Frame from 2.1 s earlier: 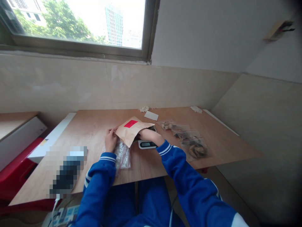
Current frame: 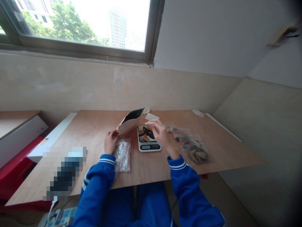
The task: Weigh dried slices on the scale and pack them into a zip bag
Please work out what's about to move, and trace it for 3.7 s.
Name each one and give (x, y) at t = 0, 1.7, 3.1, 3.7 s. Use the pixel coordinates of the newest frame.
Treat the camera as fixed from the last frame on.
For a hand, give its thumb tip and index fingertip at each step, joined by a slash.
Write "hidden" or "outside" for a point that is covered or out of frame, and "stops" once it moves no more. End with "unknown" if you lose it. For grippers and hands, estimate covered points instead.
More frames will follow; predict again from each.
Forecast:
brown paper pouch with red label: (130, 122) (131, 131) (125, 119) (125, 121)
right hand: (153, 127)/(144, 124) (135, 133)/(129, 130) (168, 147)/(164, 146) (169, 151)/(164, 150)

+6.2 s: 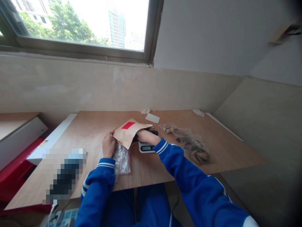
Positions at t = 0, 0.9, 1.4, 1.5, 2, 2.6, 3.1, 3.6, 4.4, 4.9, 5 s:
brown paper pouch with red label: (128, 132) (122, 118) (123, 119) (122, 119) (124, 119) (123, 119) (124, 119) (122, 117) stops
clear zip bag with red seal: (122, 160) (122, 160) (122, 160) (122, 160) (122, 160) (122, 160) (122, 160) (122, 160) (118, 155) (141, 151) (141, 149)
single brown dried slice: hidden hidden (155, 141) (156, 141) (171, 140) (172, 146) (173, 151) stops
left hand: (114, 137)/(115, 132) (116, 136)/(114, 135) (116, 136)/(114, 136) (116, 136)/(114, 136) (116, 137)/(114, 135) (116, 137)/(114, 136) (116, 137)/(114, 135) (108, 137)/(108, 135) (123, 154)/(121, 158) (135, 149)/(136, 147) (129, 145)/(130, 142)

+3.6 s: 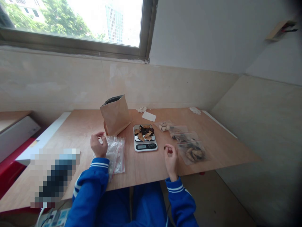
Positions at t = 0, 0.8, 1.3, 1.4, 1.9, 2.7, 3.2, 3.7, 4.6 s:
bunch of dried slices: (144, 133) (144, 133) (144, 133) (144, 133) (145, 132) (145, 129) (140, 133) (140, 131) (133, 126)
clear zip bag with red seal: (116, 155) (113, 154) (135, 150) (135, 148) (130, 142) (132, 141) (129, 142) stops
left hand: (102, 136)/(103, 133) (118, 153)/(115, 157) (129, 148)/(130, 145) (123, 144)/(124, 141) (125, 132)/(124, 130) (125, 134)/(125, 131) (122, 133)/(124, 131) (119, 134)/(120, 130) (123, 133)/(124, 130)
right hand: (167, 148)/(166, 146) (165, 149)/(163, 147) (143, 145)/(142, 151) (146, 144)/(146, 149) (145, 135)/(147, 126) (148, 126)/(148, 125) (140, 125)/(138, 123) (137, 133)/(136, 131) (131, 119)/(130, 120)

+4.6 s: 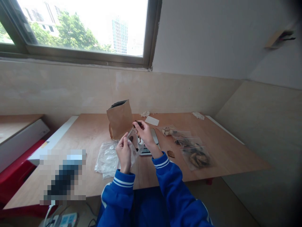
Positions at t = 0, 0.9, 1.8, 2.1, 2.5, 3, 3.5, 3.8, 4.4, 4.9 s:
bunch of dried slices: (137, 129) (134, 143) (134, 142) (137, 142) (140, 148) (136, 157) (132, 155) (135, 154) (142, 156) (142, 156)
clear zip bag with red seal: (132, 145) (133, 144) (133, 144) (136, 142) (143, 147) (141, 157) (137, 151) (136, 151) (141, 152) (141, 152)
left hand: (127, 136)/(128, 133) (124, 137)/(124, 133) (125, 138)/(124, 135) (131, 141)/(129, 137) (131, 141)/(128, 136) (130, 146)/(131, 146) (127, 144)/(128, 142) (121, 140)/(126, 140) (127, 143)/(127, 145) (125, 144)/(128, 144)
right hand: (135, 122)/(134, 123) (146, 128)/(142, 126) (145, 137)/(145, 131) (140, 147)/(140, 136) (160, 140)/(149, 137) (155, 150)/(148, 151) (155, 146)/(148, 143) (150, 146)/(148, 146) (158, 141)/(156, 141) (159, 140)/(155, 141)

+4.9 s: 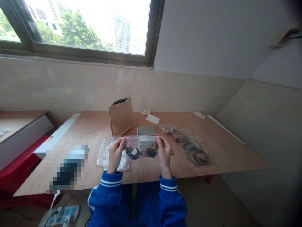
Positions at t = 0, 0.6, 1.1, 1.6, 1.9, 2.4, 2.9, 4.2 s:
left hand: (126, 139)/(128, 140) (127, 140)/(128, 142) (129, 140)/(129, 141) (130, 142)/(129, 142) (133, 142)/(133, 142) (133, 141)/(132, 142) (135, 143)/(135, 143) (137, 145)/(137, 144)
right hand: (159, 137)/(155, 138) (159, 137)/(157, 138) (155, 139)/(152, 139) (156, 138)/(154, 139) (155, 138)/(153, 140) (152, 139)/(151, 141) (151, 139)/(150, 141) (144, 144)/(143, 145)

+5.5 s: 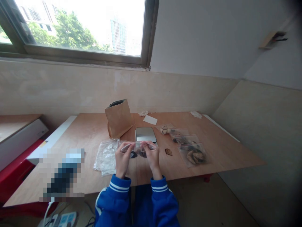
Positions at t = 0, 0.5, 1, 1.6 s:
bunch of dried slices: (138, 153) (137, 154) (168, 135) (168, 135)
clear zip bag with red seal: (138, 151) (137, 152) (167, 132) (167, 134)
left hand: (134, 144)/(134, 145) (122, 141)/(132, 146) (115, 135)/(110, 130) (118, 135)/(115, 133)
right hand: (143, 141)/(141, 143) (153, 139)/(146, 147) (176, 118)/(174, 124) (167, 150)/(163, 148)

